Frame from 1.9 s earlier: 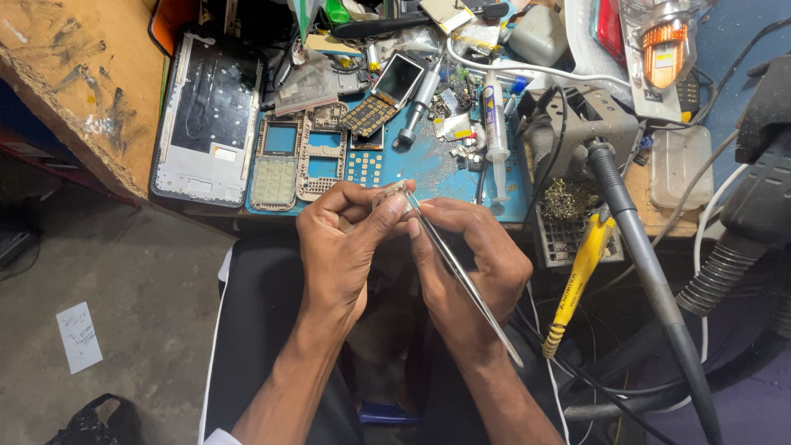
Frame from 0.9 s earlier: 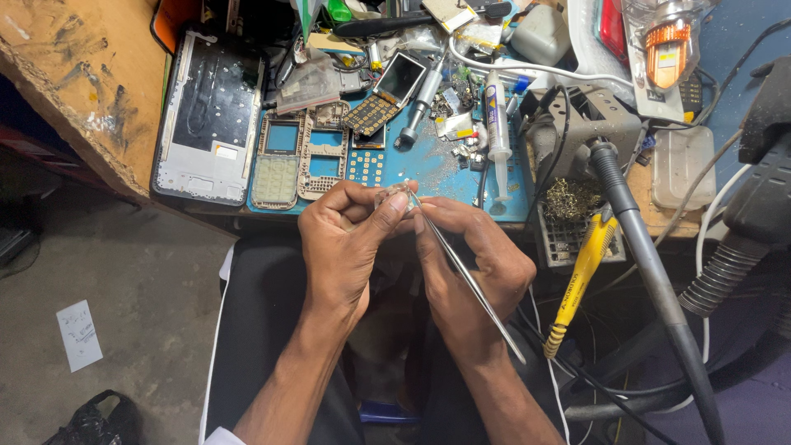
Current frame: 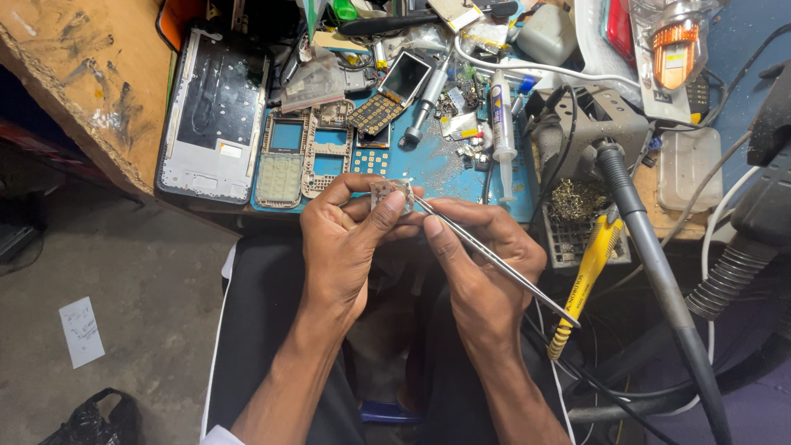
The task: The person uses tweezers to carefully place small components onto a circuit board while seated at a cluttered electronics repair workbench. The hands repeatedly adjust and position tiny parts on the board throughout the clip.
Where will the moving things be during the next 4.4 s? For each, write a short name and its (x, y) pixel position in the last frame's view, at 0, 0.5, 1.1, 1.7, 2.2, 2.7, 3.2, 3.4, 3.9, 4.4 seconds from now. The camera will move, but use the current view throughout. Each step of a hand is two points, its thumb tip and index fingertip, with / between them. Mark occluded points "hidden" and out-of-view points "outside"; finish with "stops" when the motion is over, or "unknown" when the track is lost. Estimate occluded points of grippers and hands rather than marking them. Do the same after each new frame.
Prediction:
metal tweezers: (494, 261) (496, 259) (495, 263) (503, 253) (498, 247) (493, 255) (479, 256) (479, 256) (481, 259) (495, 267)
translucent perforated keypad membrane: (391, 198) (392, 197) (394, 200) (394, 199) (392, 199) (363, 196) (372, 199) (378, 199) (386, 205) (384, 202)
left hand: (400, 197)/(396, 185) (402, 198)/(396, 188) (403, 198)/(397, 191) (406, 195)/(398, 189) (406, 199)/(398, 190) (372, 187)/(361, 181) (382, 192)/(373, 182) (387, 192)/(378, 184) (400, 195)/(394, 191) (395, 196)/(391, 186)

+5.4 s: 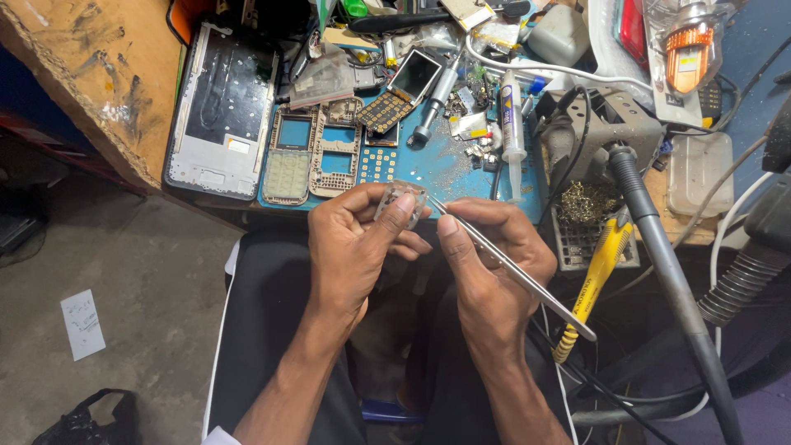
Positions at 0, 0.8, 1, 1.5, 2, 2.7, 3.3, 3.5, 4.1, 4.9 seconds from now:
metal tweezers: (510, 266) (508, 265) (506, 263) (506, 255) (507, 254) (515, 250) (496, 254) (492, 254) (484, 260) (497, 262)
translucent perforated keypad membrane: (402, 204) (397, 205) (395, 203) (391, 200) (392, 201) (394, 202) (378, 198) (378, 198) (380, 197) (384, 196)
left hand: (409, 198)/(415, 195) (410, 201)/(416, 199) (409, 201)/(415, 199) (408, 200)/(412, 199) (409, 200)/(415, 200) (408, 198)/(412, 196) (393, 187)/(398, 193) (393, 188)/(398, 194) (393, 190)/(398, 191) (399, 189)/(397, 185)
right hand: (446, 223)/(457, 211) (442, 225)/(451, 208) (441, 224)/(449, 208) (440, 225)/(447, 206) (440, 224)/(448, 206) (451, 218)/(455, 204) (435, 214)/(439, 206) (433, 214)/(439, 207) (429, 218)/(441, 205) (439, 221)/(449, 203)

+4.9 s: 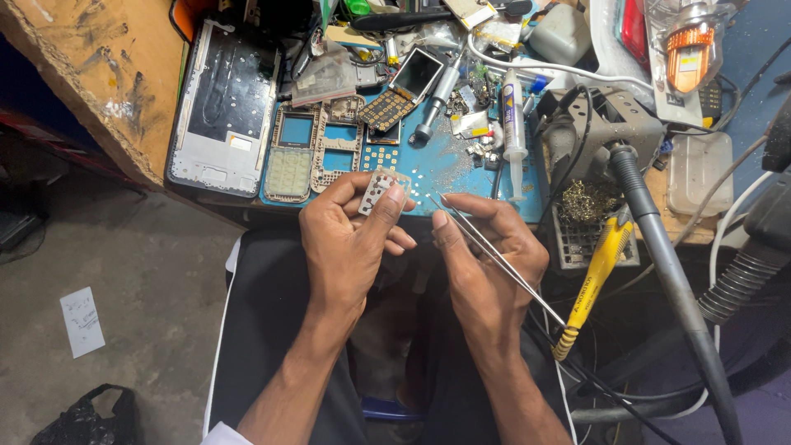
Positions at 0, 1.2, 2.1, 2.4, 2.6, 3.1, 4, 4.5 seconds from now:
left hand: (399, 187)/(397, 183) (397, 185)/(398, 194) (400, 187)/(399, 200) (397, 185)/(396, 199) stops
right hand: (439, 218)/(450, 200) (427, 224)/(436, 204) stops

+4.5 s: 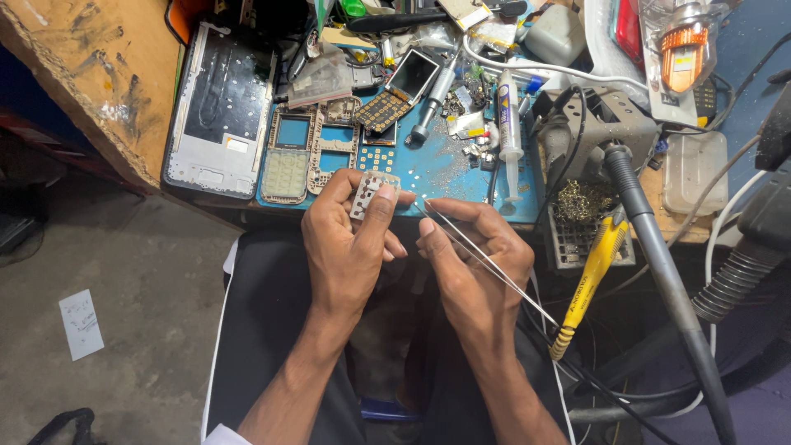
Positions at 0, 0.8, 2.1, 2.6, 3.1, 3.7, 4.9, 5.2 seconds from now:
metal tweezers: (488, 265) (494, 264) (510, 262) (502, 264) (502, 258) (498, 255) (502, 245) (502, 247)
translucent perforated keypad membrane: (374, 195) (374, 195) (406, 204) (404, 205) (402, 205) (399, 204) stops
left hand: (390, 186)/(389, 197) (388, 182)/(389, 195) (415, 200)/(418, 200) (406, 199)/(406, 198) stops
right hand: (426, 225)/(434, 206) (431, 222)/(439, 203) (446, 208)/(461, 192) (430, 222)/(442, 204) (433, 221)/(442, 205) (430, 221)/(436, 201) stops

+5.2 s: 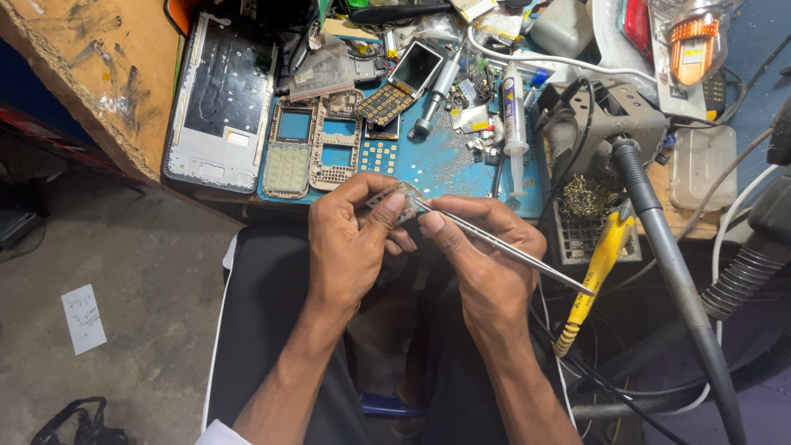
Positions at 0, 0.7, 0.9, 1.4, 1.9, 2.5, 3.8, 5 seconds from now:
metal tweezers: (503, 247) (506, 263) (500, 269) (488, 271) (502, 263) (503, 258) (502, 258) (508, 261)
left hand: (404, 194)/(407, 192) (406, 194)/(410, 194) (404, 195)/(411, 199) (402, 193)/(406, 200) (404, 195)/(409, 193) (407, 197)/(410, 194) (407, 199)/(406, 194) (388, 186)/(393, 190)

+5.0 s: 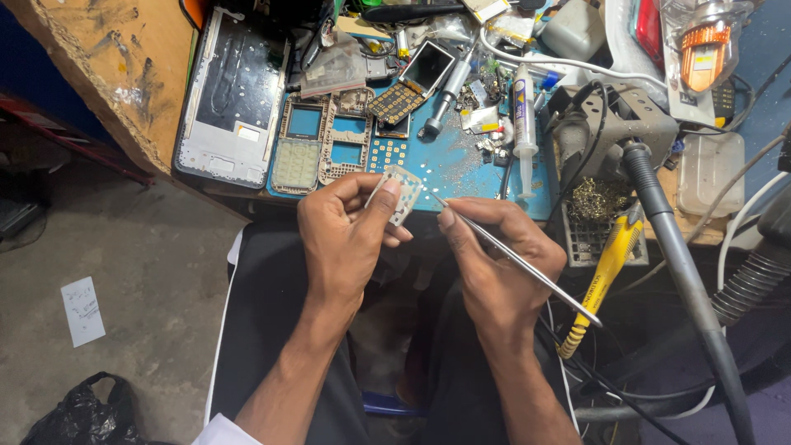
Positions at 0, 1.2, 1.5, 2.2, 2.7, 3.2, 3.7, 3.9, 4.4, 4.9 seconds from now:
metal tweezers: (517, 261) (501, 255) (507, 259) (522, 241) (530, 223) (525, 231) (517, 236) (523, 247) (510, 236) (512, 237)
translucent perforated keypad membrane: (395, 195) (393, 193) (394, 191) (420, 202) (434, 192) (425, 178) (410, 180) (409, 180) (413, 181) (415, 183)
left hand: (395, 182)/(400, 186) (394, 177)/(401, 186) (395, 176)/(403, 185) (421, 194)/(427, 202) (422, 196)/(435, 199) (411, 185)/(427, 190) (404, 182)/(415, 184) (403, 181)/(412, 183) (408, 184)/(415, 183) (410, 184)/(416, 187)
right hand: (446, 215)/(453, 202) (435, 215)/(446, 197) (440, 216)/(449, 197) (448, 195)/(460, 174) (456, 177)/(471, 157) (448, 188)/(462, 167) (445, 192)/(459, 175) (447, 203)/(460, 183) (441, 205)/(454, 192) (440, 205)/(454, 190)

